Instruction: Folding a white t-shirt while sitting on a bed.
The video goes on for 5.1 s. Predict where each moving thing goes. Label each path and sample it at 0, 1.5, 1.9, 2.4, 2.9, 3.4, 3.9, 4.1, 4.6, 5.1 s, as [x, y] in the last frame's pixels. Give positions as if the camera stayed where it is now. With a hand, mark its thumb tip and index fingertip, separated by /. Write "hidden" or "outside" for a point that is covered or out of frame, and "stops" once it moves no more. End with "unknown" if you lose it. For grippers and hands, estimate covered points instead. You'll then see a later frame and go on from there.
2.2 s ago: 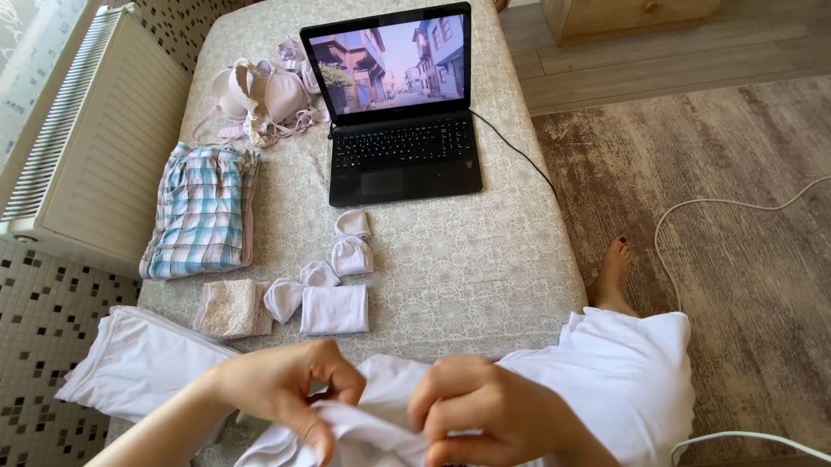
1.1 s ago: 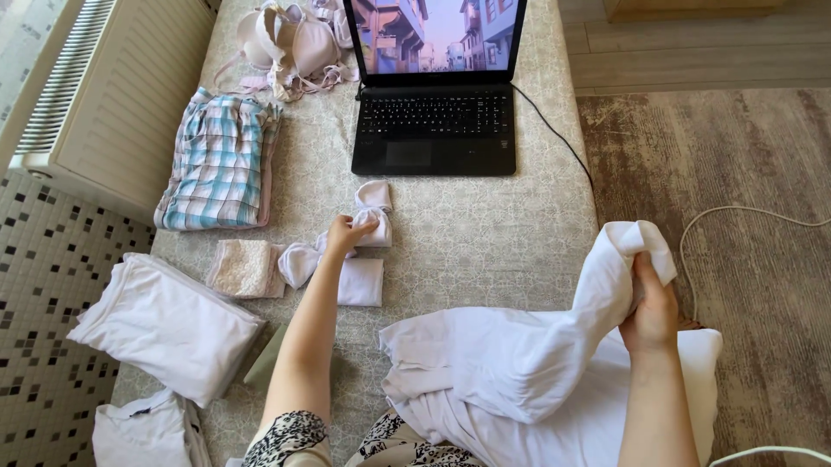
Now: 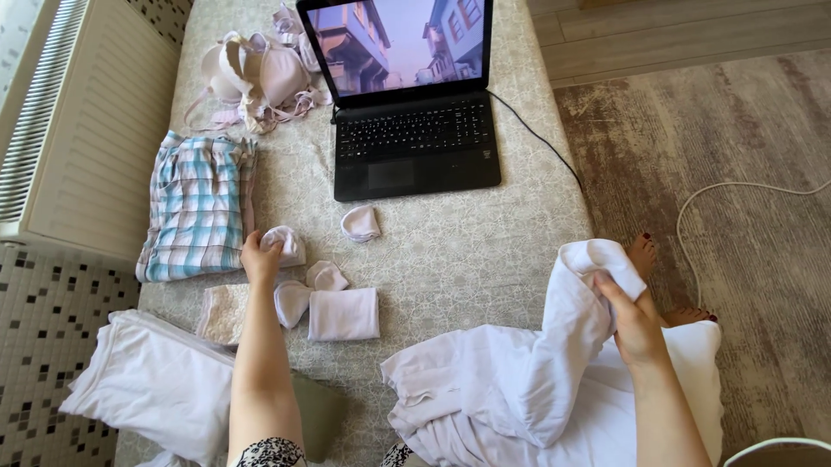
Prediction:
white t-shirt: [552, 357] [549, 357] [547, 357] [547, 344] [560, 319] [544, 332] [542, 332] [538, 333] [498, 310] [496, 306]
smaller rolled white socks: [361, 223] [301, 205] [299, 213] [293, 223] stops
left hand: [282, 240]/[261, 231] [290, 207]/[274, 202] [284, 208]/[267, 199] [463, 338]/[461, 298] [493, 388]/[495, 360] [458, 341]/[458, 342] [456, 343]/[457, 333] [448, 341]/[452, 330] [439, 291]/[431, 268] [431, 228]/[386, 213]
right hand: [603, 276]/[596, 256] [602, 280]/[604, 259] [596, 281]/[585, 270] [621, 268]/[618, 243] [667, 283]/[665, 250] [674, 297]/[674, 259] [659, 295]/[659, 273] [655, 291]/[659, 302] [622, 291]/[654, 255] [509, 374]/[516, 318]

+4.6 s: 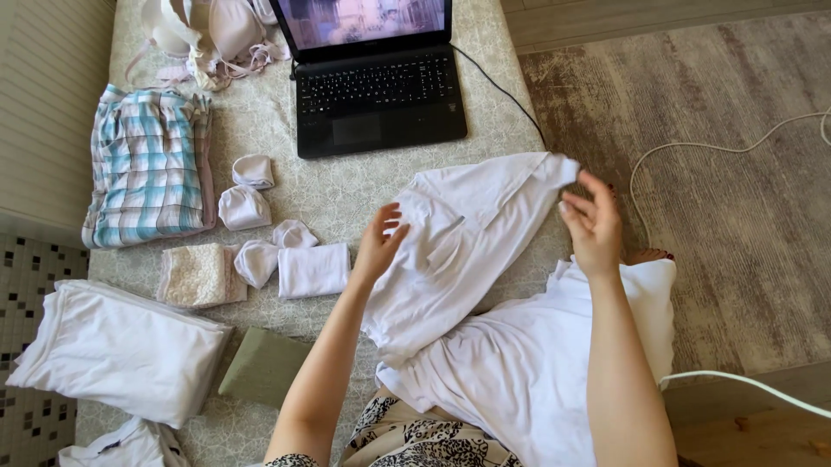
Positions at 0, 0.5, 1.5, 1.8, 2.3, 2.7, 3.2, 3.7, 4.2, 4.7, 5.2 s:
white t-shirt: [461, 240] [460, 245] [474, 238] [474, 240] [471, 239] [468, 241] [464, 247] [465, 249] [480, 244] [488, 244] [493, 241]
black laptop: [374, 65] [374, 65] [394, 69] [395, 61] [399, 50] stops
left hand: [406, 224]/[398, 204] [398, 176]/[354, 162] [403, 160]/[336, 161] [404, 156]/[337, 158] [404, 155]/[340, 153] [399, 189]/[359, 177] [409, 321]/[403, 298] [387, 359]/[404, 334] [426, 337]/[434, 321] [441, 324]/[435, 313] [444, 322]/[441, 302]
right hand: [567, 204]/[593, 170] [473, 307]/[479, 258] [476, 315]/[484, 263] [475, 315]/[484, 261] [475, 314]/[485, 264] [475, 313]/[484, 261] [478, 303]/[487, 255] [476, 299]/[481, 258] [448, 339]/[439, 294] [452, 330]/[442, 302] [470, 305]/[464, 293]

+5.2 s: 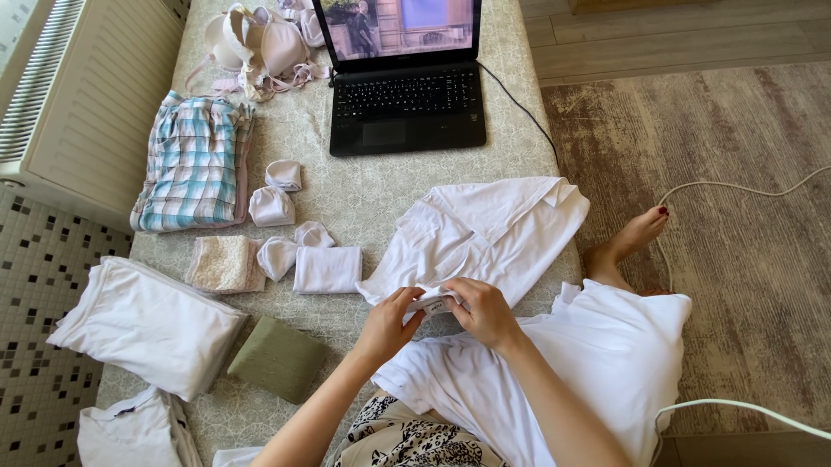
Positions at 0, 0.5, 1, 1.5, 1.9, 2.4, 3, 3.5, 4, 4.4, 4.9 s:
white t-shirt: [474, 240] [473, 240] [472, 241] [473, 241] [473, 239] [475, 240] [479, 242] [528, 221] [514, 297] [459, 196] [459, 173]
left hand: [423, 315]/[422, 295] [423, 308]/[414, 297] [439, 314]/[435, 295] [461, 328]/[446, 280] [440, 303]/[449, 278] [441, 312]/[440, 285] [392, 303]/[398, 288] [345, 244]/[346, 225] [327, 298]/[283, 293] [317, 125]/[323, 112] [304, 236]/[309, 221]
right hand: [448, 299]/[444, 287] [451, 297]/[452, 285] [444, 296]/[450, 294] [444, 297]/[441, 270] [455, 296]/[451, 272] [465, 292]/[458, 281] [521, 267]/[513, 253] [658, 254]/[655, 237] [656, 284]/[728, 288] [573, 140]/[624, 112] [633, 223]/[648, 226]

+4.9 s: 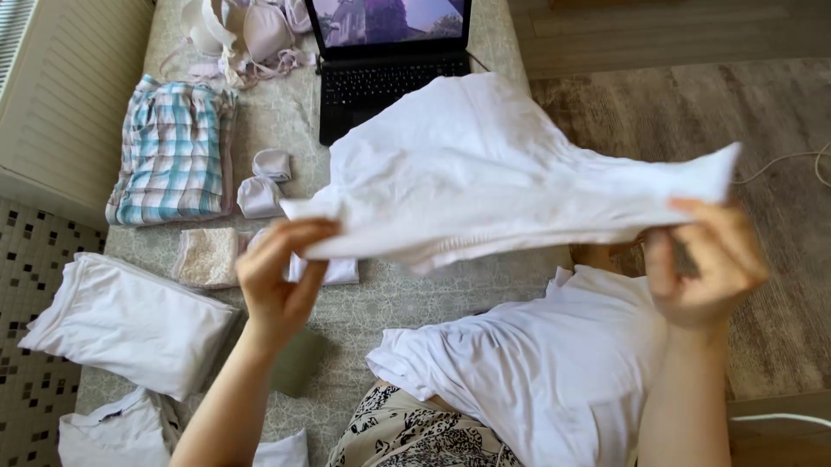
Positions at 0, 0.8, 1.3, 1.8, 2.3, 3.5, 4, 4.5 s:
white t-shirt: [474, 175] [456, 266] [437, 231] [430, 227] [432, 228] [415, 247] [409, 250] [412, 239]
left hand: [323, 244]/[329, 228] [379, 385]/[373, 368] [518, 220]/[514, 188] [544, 197]/[527, 165] [542, 175]/[516, 167] [417, 180]/[403, 163] [411, 192]/[394, 168] [456, 315]/[440, 278]
right hand: [655, 232]/[664, 234] [551, 352]/[573, 370] [517, 280]/[533, 259] [525, 287]/[539, 259] [539, 278]/[532, 267] [458, 294]/[445, 279] [466, 311]/[470, 301] [455, 288]/[460, 281]

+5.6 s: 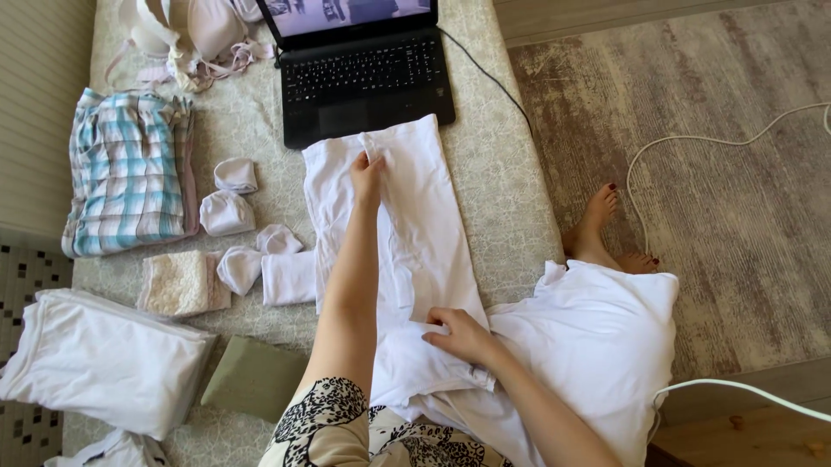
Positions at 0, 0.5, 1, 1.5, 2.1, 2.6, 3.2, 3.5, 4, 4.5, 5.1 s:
white t-shirt: [403, 266] [406, 257] [407, 261] [414, 249] [397, 251] [396, 255] [385, 258] [390, 261] [389, 270] [390, 275] [393, 278]
left hand: [381, 158]/[381, 150] [399, 148]/[383, 126] [440, 135]/[424, 142] [456, 127]/[441, 130] [468, 183]/[457, 183] [440, 216]/[396, 179] [464, 295]/[463, 262] [363, 300]/[353, 288] [356, 340]/[342, 326] [377, 351]/[357, 319] [342, 304]/[352, 298]
right hand: [427, 338]/[430, 326] [424, 340]/[429, 328] [422, 333]/[430, 325] [425, 328]/[435, 321] [425, 337]/[433, 324] [418, 341]/[425, 322] [434, 361]/[431, 336] [423, 381]/[424, 364] [425, 390]/[421, 386] [400, 406]/[376, 342] [396, 411]/[385, 334]

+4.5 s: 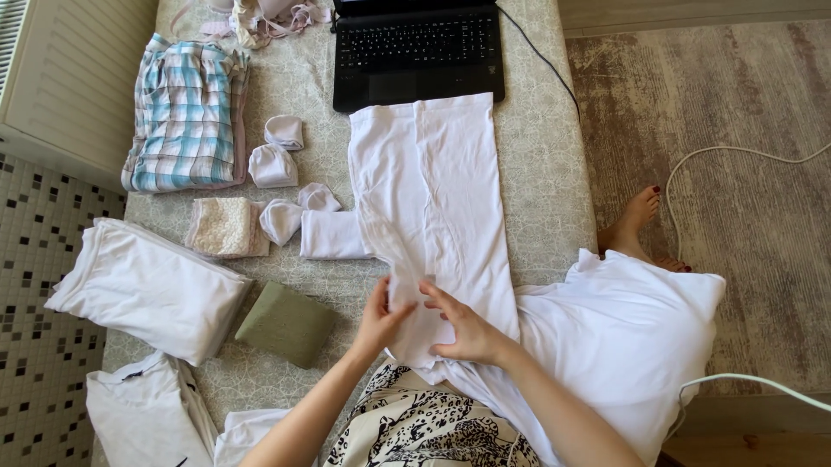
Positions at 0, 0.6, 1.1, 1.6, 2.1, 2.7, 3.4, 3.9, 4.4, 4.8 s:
white t-shirt: [435, 233] [436, 239] [443, 238] [451, 237] [457, 242] [452, 239] [450, 224] stops
left hand: [413, 305]/[395, 275] [383, 258]/[391, 258] [373, 172]/[352, 160] [411, 143]/[396, 108] [481, 171]/[470, 129] [477, 181]/[472, 138] [436, 327]/[443, 305] [452, 340]/[454, 316] [442, 321]/[450, 303] [462, 364]/[467, 325]
right hand: [433, 352]/[417, 290] [428, 357]/[424, 286] [429, 348]/[426, 290] [438, 309]/[437, 300] [460, 306]/[461, 304] [466, 301]/[467, 296] [471, 293]/[472, 288] [483, 305]/[490, 296] [464, 359]/[455, 333] [473, 387]/[461, 362]

